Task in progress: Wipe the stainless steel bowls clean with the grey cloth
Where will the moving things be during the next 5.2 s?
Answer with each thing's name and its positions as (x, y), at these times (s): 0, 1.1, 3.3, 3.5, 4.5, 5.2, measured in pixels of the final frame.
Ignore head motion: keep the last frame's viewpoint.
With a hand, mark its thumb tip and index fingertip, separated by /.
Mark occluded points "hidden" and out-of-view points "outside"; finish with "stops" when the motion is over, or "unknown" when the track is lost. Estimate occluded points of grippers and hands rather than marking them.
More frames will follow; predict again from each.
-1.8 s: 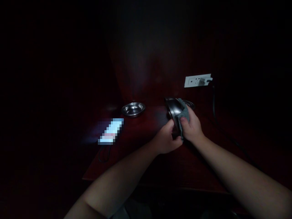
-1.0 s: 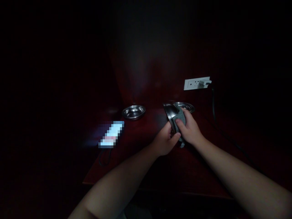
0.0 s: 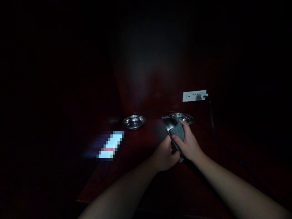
grey cloth: (178, 133) (175, 132) (187, 128) (186, 128) (184, 128) (181, 129)
left hand: (183, 154)/(184, 137) (172, 139)/(171, 129) (185, 156)/(188, 139) (185, 155)/(188, 139) (190, 154)/(188, 137) (182, 149)/(183, 134)
right hand: (172, 135)/(177, 120) (170, 139)/(173, 121) (191, 135)/(181, 119) (191, 135)/(180, 118) (184, 135)/(179, 118) (177, 139)/(178, 118)

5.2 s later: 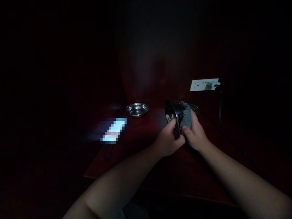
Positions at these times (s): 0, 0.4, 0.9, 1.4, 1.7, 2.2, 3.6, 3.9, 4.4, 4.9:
left hand: (186, 137)/(188, 123) (189, 143)/(191, 120) (186, 142)/(189, 125) (186, 134)/(187, 123) (184, 132)/(184, 120) (189, 141)/(191, 126) (189, 142)/(191, 125) (189, 143)/(190, 124) (188, 140)/(188, 122) (191, 143)/(189, 121)
right hand: (182, 127)/(185, 106) (182, 126)/(187, 104) (182, 124)/(187, 104) (178, 123)/(186, 104) (178, 125)/(188, 103) (183, 120)/(185, 106) (184, 120)/(182, 109) (185, 119)/(181, 111) (186, 119)/(184, 109) (185, 119)/(181, 112)

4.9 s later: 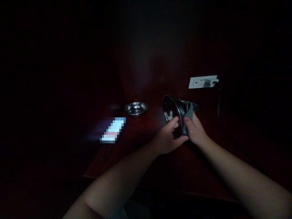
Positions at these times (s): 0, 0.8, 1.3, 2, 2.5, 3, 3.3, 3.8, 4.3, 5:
left hand: (190, 140)/(188, 119) (185, 138)/(185, 117) (186, 136)/(189, 125) (186, 135)/(186, 123) (185, 135)/(187, 124) (185, 137)/(187, 122) (182, 136)/(186, 120) (188, 140)/(188, 127) (189, 140)/(189, 121) (190, 144)/(191, 121)
right hand: (184, 117)/(180, 110) (184, 117)/(180, 110) (180, 118)/(180, 106) (178, 120)/(179, 106) (178, 122)/(181, 104) (180, 121)/(181, 104) (179, 122)/(182, 103) (183, 117)/(186, 102) (183, 119)/(184, 104) (189, 116)/(186, 105)

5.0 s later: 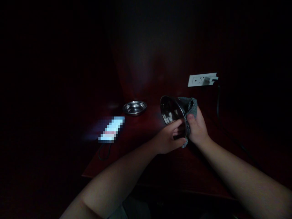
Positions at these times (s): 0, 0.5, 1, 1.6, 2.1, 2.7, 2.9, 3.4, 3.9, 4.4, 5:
grey cloth: (191, 112) (188, 110) (181, 115) (185, 118) (188, 114) (182, 117) (185, 113) (185, 113) (184, 115) stops
left hand: (189, 143)/(191, 120) (188, 139)/(188, 131) (182, 131)/(181, 117) (184, 133)/(184, 116) (188, 139)/(189, 120) (184, 133)/(183, 116) (185, 136)/(188, 117) (185, 135)/(189, 116) (185, 134)/(187, 118) (185, 133)/(186, 118) (184, 135)/(185, 117)
right hand: (188, 115)/(185, 103) (183, 117)/(186, 101) (175, 122)/(180, 103) (179, 119)/(182, 103) (183, 116)/(182, 105) (177, 121)/(180, 106) (179, 119)/(181, 106) (181, 118)/(180, 106) (178, 120)/(180, 105) stops

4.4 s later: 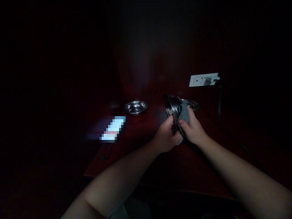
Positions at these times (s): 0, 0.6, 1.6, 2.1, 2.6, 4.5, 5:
left hand: (186, 134)/(187, 118) (184, 135)/(185, 117) (187, 136)/(184, 116) (185, 139)/(187, 120) (188, 139)/(187, 117) (187, 138)/(186, 117) (186, 133)/(182, 114)
right hand: (178, 121)/(180, 105) (179, 121)/(179, 106) (186, 117)/(178, 105) (185, 118)/(182, 103) (183, 120)/(182, 103) unknown

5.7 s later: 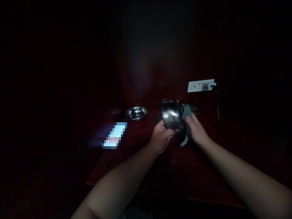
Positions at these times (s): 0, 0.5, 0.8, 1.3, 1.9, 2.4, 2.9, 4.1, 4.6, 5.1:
deep stainless steel bowl: (173, 116) (180, 117) (179, 117) (178, 121) (184, 120) (178, 120) (168, 120) (177, 120) stops
grey cloth: (187, 119) (192, 119) (193, 119) (195, 116) (196, 115) (188, 121) (177, 126) (183, 122) (188, 118) (188, 118)
left hand: (176, 133)/(175, 120) (178, 127)/(178, 121) (170, 121)/(173, 120) (167, 120)/(171, 124) (180, 127)/(187, 130) (183, 134)/(190, 123) (168, 122)/(173, 114) (192, 146)/(188, 124) (189, 143)/(192, 127) (187, 142)/(190, 132)
right hand: (187, 116)/(183, 109) (191, 112)/(184, 113) (194, 112)/(186, 114) (196, 112)/(188, 113) (195, 115)/(186, 111) (187, 122)/(180, 110) (171, 135)/(177, 109) (177, 129)/(181, 108) (183, 121)/(182, 112) (182, 123)/(183, 109)

